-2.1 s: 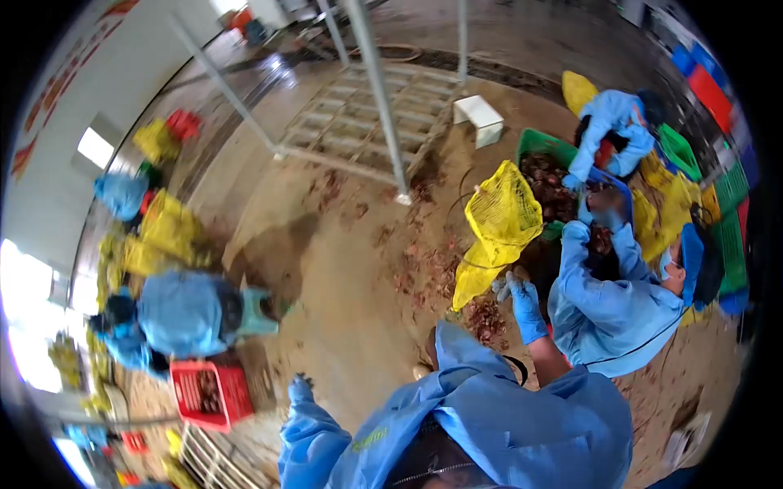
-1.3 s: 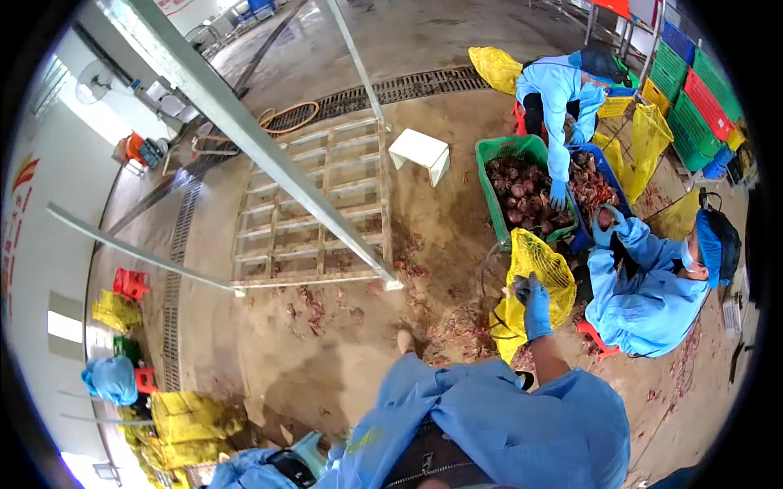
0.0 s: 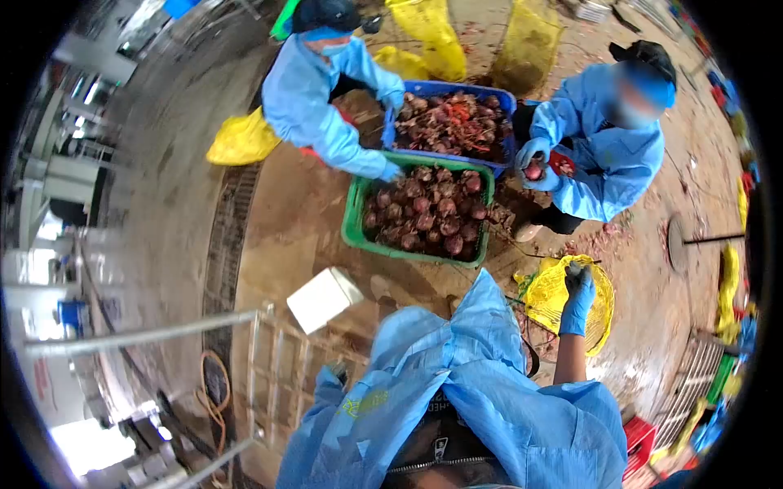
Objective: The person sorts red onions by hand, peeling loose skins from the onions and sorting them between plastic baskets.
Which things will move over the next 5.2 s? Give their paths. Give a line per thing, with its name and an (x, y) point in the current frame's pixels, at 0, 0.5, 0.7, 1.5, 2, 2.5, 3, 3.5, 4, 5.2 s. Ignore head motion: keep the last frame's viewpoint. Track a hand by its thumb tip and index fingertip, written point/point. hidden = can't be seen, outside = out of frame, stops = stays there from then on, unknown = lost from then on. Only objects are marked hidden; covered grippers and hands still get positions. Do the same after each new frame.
white stool: (323, 300) (323, 300) (323, 300) (323, 300) (349, 295) (340, 307) (377, 296) hidden hidden (392, 289)
green plastic basket: (420, 210) (420, 210) (420, 210) (420, 210) (426, 203) (430, 208) (434, 210) (439, 218) (446, 220) (433, 215)
left hand: (325, 357)/(338, 355) (292, 249)/(305, 249) (286, 245)/(298, 245) (369, 209)/(377, 210) (382, 258)/(385, 245) (379, 260)/(381, 250) (384, 260)/(387, 252) (386, 262)/(393, 254) (401, 263)/(407, 256) (384, 254)/(394, 247)
right hand: (588, 267)/(576, 264) (526, 267)/(515, 263) (528, 256)/(520, 252) (416, 254)/(408, 252) (369, 294)/(365, 304) (365, 304)/(363, 314) (393, 287)/(395, 297) (398, 274)/(400, 281) (397, 268)/(402, 270) (449, 234)/(468, 221)

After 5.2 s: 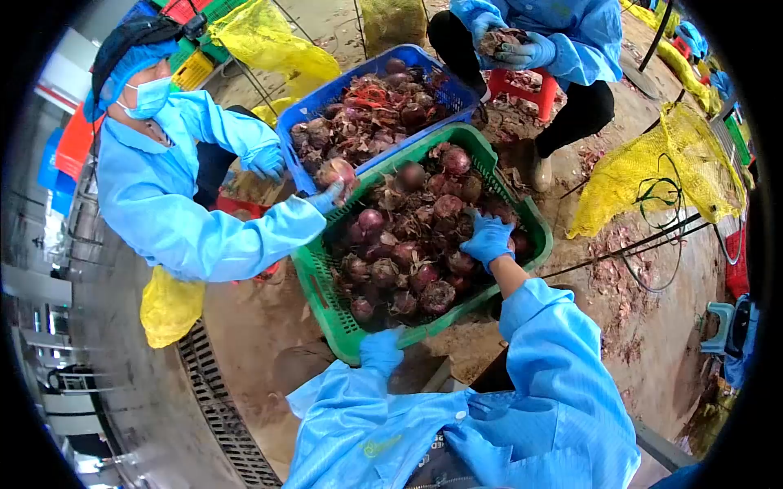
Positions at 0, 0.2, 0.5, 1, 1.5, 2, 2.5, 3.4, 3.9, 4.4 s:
papery red onion: (470, 227) (460, 229) (421, 285) (393, 320) (381, 315) (369, 310) (438, 310) hidden hidden hidden
glossy red onion: hidden hidden hidden (490, 250) (462, 250) (429, 250) (468, 269) (719, 151) hidden hidden
left hand: (398, 348)/(403, 327) (399, 348)/(403, 322) (400, 306)/(387, 278) (361, 317)/(388, 303) (340, 312)/(367, 299) (341, 310)/(358, 291) (449, 328)/(419, 296) (681, 164)/(636, 104) (653, 140)/(635, 113) (288, 273)/(290, 261)
right hand: (464, 246)/(472, 207) (451, 244)/(462, 212) (425, 309)/(430, 255) (490, 262)/(495, 241) (440, 226)/(442, 192) (441, 244)/(423, 237) (495, 276)/(422, 265) (723, 144)/(720, 141) unknown

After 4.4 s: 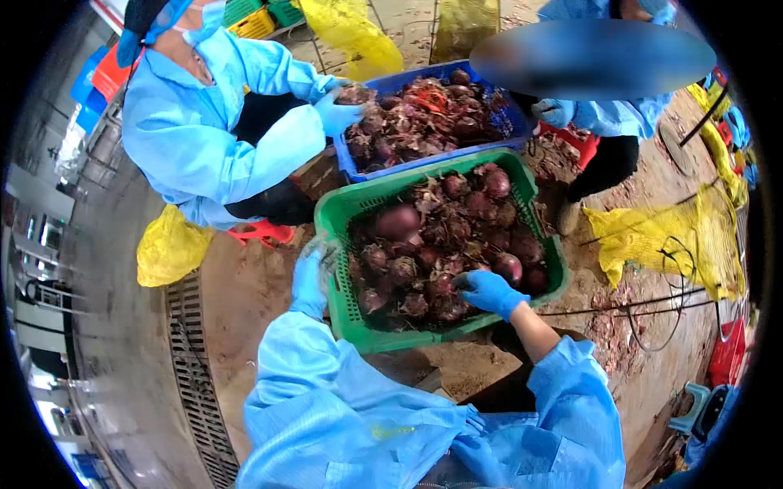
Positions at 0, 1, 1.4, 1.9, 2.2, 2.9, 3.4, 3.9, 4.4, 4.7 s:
papery red onion: hidden hidden (362, 229) (372, 264) (371, 302) (355, 270) (625, 245) hidden hidden hidden
left hand: (319, 245)/(323, 234) (288, 227)/(298, 215) (305, 234)/(315, 226) (360, 262)/(369, 245) (360, 275)/(379, 260) (333, 258)/(355, 250) (347, 269)/(377, 257) (387, 302)/(379, 289) (394, 314)/(387, 314) (392, 313)/(387, 316)
right hand: (462, 292)/(455, 281) (383, 234)/(385, 212) (357, 249)/(372, 198) (360, 278)/(369, 238) (374, 272)/(369, 269) (396, 265)/(416, 218) (602, 261)/(651, 229) (701, 241)/(704, 216) (528, 262)/(533, 260) (518, 232)/(523, 227)

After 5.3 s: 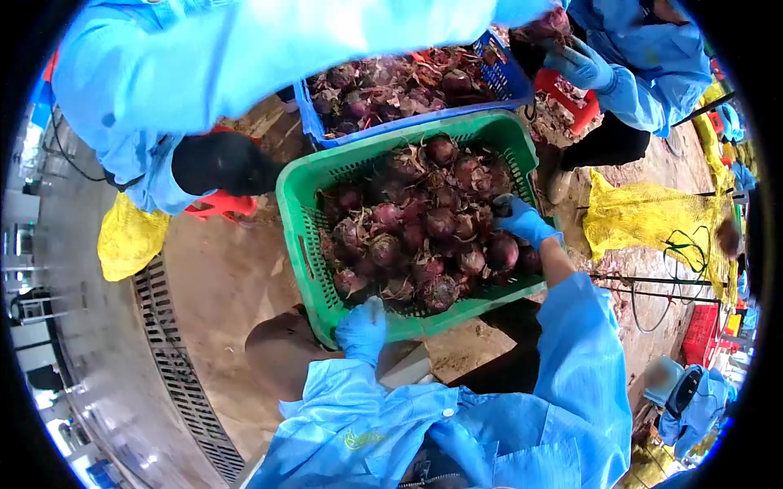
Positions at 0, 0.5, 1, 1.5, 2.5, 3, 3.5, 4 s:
dark red onion: (503, 252) (495, 243) (511, 278) hidden hidden hidden hidden hidden
papery red onion: hidden hidden hidden hidden (493, 235) (472, 255) (482, 271) (678, 284)
right hand: (492, 223)/(500, 204) (485, 252)/(486, 234) (533, 284)/(499, 257) (519, 270)/(533, 242) (476, 242)/(486, 222) (467, 270)/(480, 236) (518, 278)/(508, 239) (691, 307)/(693, 268)

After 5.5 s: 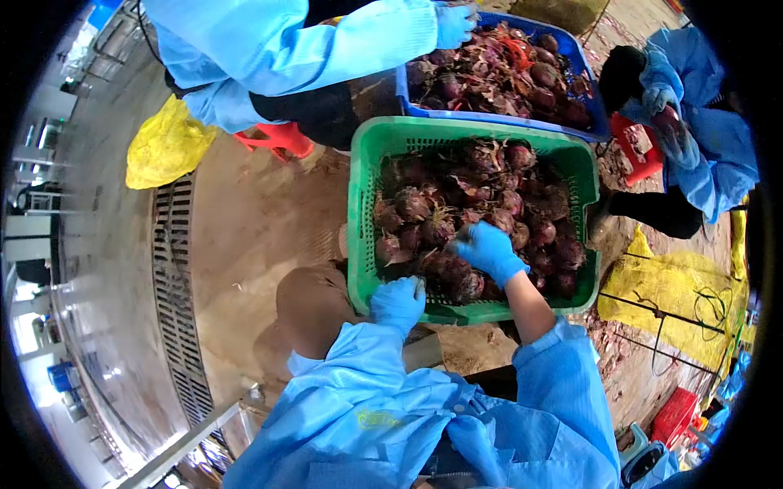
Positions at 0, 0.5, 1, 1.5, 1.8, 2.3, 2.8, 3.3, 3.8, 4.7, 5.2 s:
green plastic basket: (473, 220) (475, 221) (478, 219) (468, 212) (473, 210) (471, 222) (471, 220) (492, 213) (471, 206) stops
papery red onion: hidden (405, 203) (431, 226) (521, 264) (535, 270) hidden hidden hidden hidden hidden hidden
red onion: hidden hidden hidden hidden hidden hidden hidden (494, 311) (466, 322) (410, 287) (446, 288)
left hand: (421, 284)/(412, 286) (420, 290)/(413, 290) (420, 289)/(410, 292) (423, 285)/(413, 288) (423, 288)/(413, 285) (421, 287)/(416, 285) (425, 287)/(418, 284) (536, 363)/(537, 358) (515, 335)/(523, 332) (403, 272)/(423, 271) (420, 296)/(419, 280)
right hand: (452, 247)/(463, 239) (407, 213)/(400, 185) (449, 213)/(429, 207) (533, 281)/(520, 261) (545, 260)/(539, 256) (513, 206)/(511, 199) (459, 230)/(466, 212) (472, 323)/(507, 291) (450, 338)/(478, 300) (386, 316)/(405, 267) (468, 272)/(457, 268)

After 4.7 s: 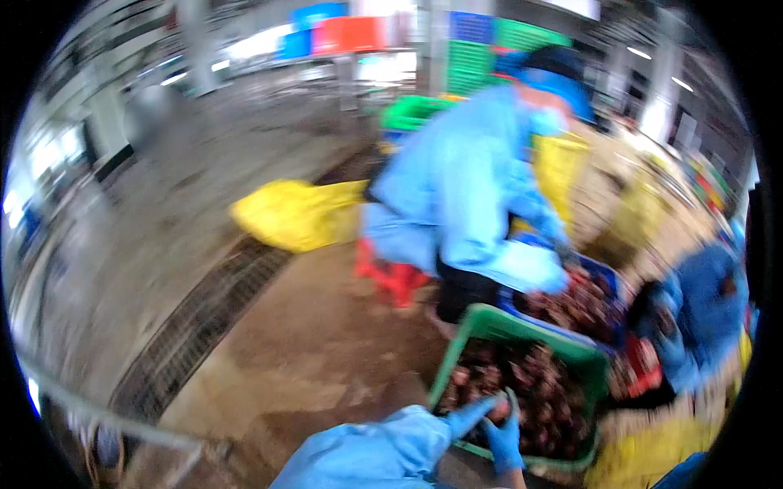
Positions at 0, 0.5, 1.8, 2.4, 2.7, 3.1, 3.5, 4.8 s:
green plastic basket: (520, 389) (520, 389) (506, 401) (511, 398) (510, 397) (509, 399) stops
red onion: (498, 408) (510, 423) hidden hidden hidden hidden hidden hidden
glossy purple onion: hidden hidden (506, 413) (529, 417) (531, 414) (531, 425) (688, 436) hidden
left hand: (494, 400)/(502, 406) (492, 424)/(493, 414) (481, 424)/(464, 433) stops
right hand: (480, 420)/(508, 390) (528, 416)/(520, 412) (496, 411)/(524, 411) (549, 417)/(545, 404) (559, 416)/(553, 404) (553, 426)/(542, 413) unknown

